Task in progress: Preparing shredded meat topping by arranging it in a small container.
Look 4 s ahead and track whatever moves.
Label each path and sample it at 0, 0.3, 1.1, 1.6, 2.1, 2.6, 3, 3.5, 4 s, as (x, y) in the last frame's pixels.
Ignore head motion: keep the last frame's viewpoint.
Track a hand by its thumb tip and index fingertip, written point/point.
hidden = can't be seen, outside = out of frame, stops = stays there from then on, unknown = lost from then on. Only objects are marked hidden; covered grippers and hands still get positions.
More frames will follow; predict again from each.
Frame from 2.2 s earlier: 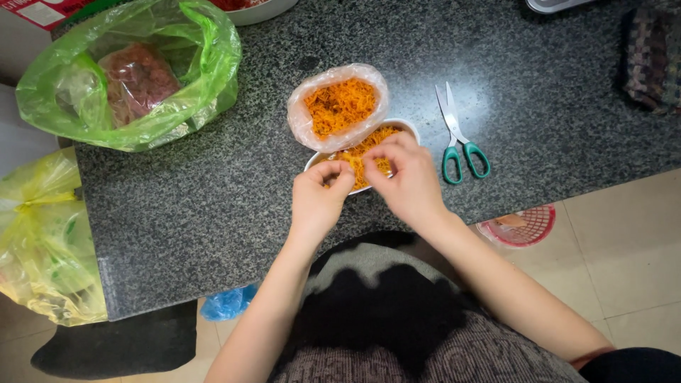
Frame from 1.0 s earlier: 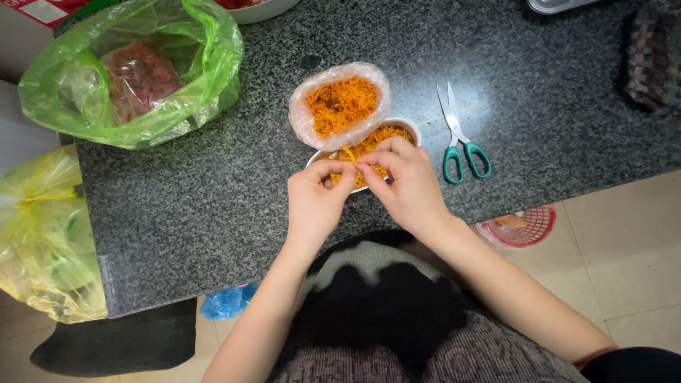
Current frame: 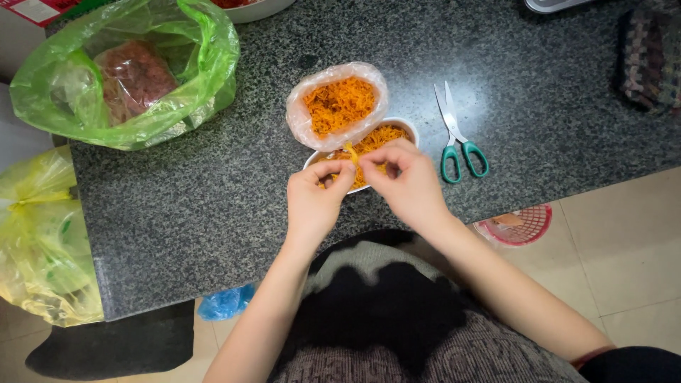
pinch of orange shredded meat: (352, 154) (348, 156) (351, 157) (349, 163) (349, 168) (358, 157) hidden hidden hidden
left hand: (353, 172)/(352, 167) (351, 173)/(350, 167) (350, 176)/(349, 174) (349, 176)/(347, 176) (352, 180)/(347, 185) (340, 180)/(339, 177) (345, 177)/(342, 178) (342, 179)/(338, 178) (348, 177)/(341, 177)
right hand: (363, 167)/(363, 160) (361, 166)/(357, 162) (358, 169)/(358, 169) (355, 169)/(355, 169) (353, 174)/(359, 173) (386, 157)/(389, 153) (383, 152)/(379, 144) (364, 157)/(360, 153) (359, 163)/(357, 161)

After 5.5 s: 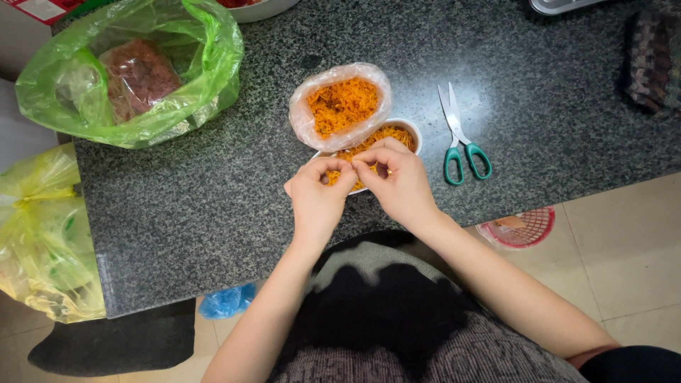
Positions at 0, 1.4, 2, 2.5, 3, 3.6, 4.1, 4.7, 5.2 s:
pinch of orange shredded meat: hidden hidden (348, 121) (354, 118) (355, 148) (360, 153) (359, 155) (359, 151) (361, 159)
left hand: (349, 172)/(348, 171) (343, 162)/(339, 157) (359, 119)/(356, 120) (356, 113)/(353, 115) (352, 158)/(352, 155) (352, 163)/(352, 161) (358, 163)/(356, 161) (357, 162)/(354, 159) (357, 170)/(354, 170)
right hand: (358, 166)/(353, 161) (387, 162)/(391, 157) (397, 155)/(405, 160) (391, 151)/(396, 153) (361, 153)/(361, 148) (382, 146)/(383, 143) (362, 160)/(367, 158) (366, 160)/(366, 155) (375, 159)/(376, 155)

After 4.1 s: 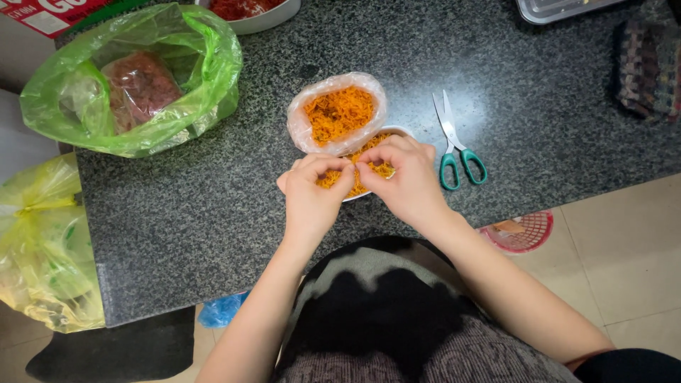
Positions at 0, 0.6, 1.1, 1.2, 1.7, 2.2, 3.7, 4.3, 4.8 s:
pinch of orange shredded meat: hidden hidden hidden hidden hidden hidden (363, 107) (362, 108) (353, 147)
left hand: (353, 169)/(351, 167) (352, 168)/(349, 166) (353, 176)/(349, 176) (351, 173)/(350, 171) (352, 170)/(353, 162) (356, 173)/(353, 170) (340, 181)/(339, 174) (344, 182)/(343, 175) (346, 163)/(349, 157)
right hand: (357, 167)/(362, 164) (361, 167)/(361, 162) (370, 166)/(371, 161) (370, 164)/(373, 159) (361, 166)/(362, 158) (359, 171)/(364, 169) (365, 115)/(371, 109) (366, 112)/(372, 115) (367, 155)/(359, 148)

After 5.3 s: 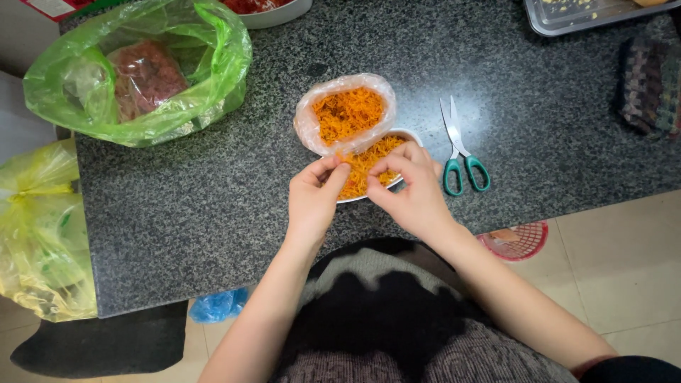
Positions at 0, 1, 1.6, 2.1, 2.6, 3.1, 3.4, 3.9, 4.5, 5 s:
pinch of orange shredded meat: (347, 163) (371, 178) (341, 169) (374, 167) (373, 176) (359, 174) (365, 170) (367, 174) (366, 170) hidden
left hand: (348, 166)/(346, 158) (366, 183)/(355, 155) (339, 177)/(337, 170) (374, 170)/(372, 168) (370, 189)/(365, 188) (361, 183)/(357, 178) (362, 172)/(362, 170) (365, 178)/(362, 175) (360, 176)/(359, 172) (351, 174)/(352, 169)
right hand: (364, 182)/(372, 176) (380, 179)/(387, 176) (409, 166)/(414, 162) (378, 179)/(379, 172) (378, 166)/(379, 158) (392, 158)/(398, 155) (372, 180)/(371, 173) (372, 177)/(373, 175) (381, 175)/(379, 171) (378, 139)/(379, 138)

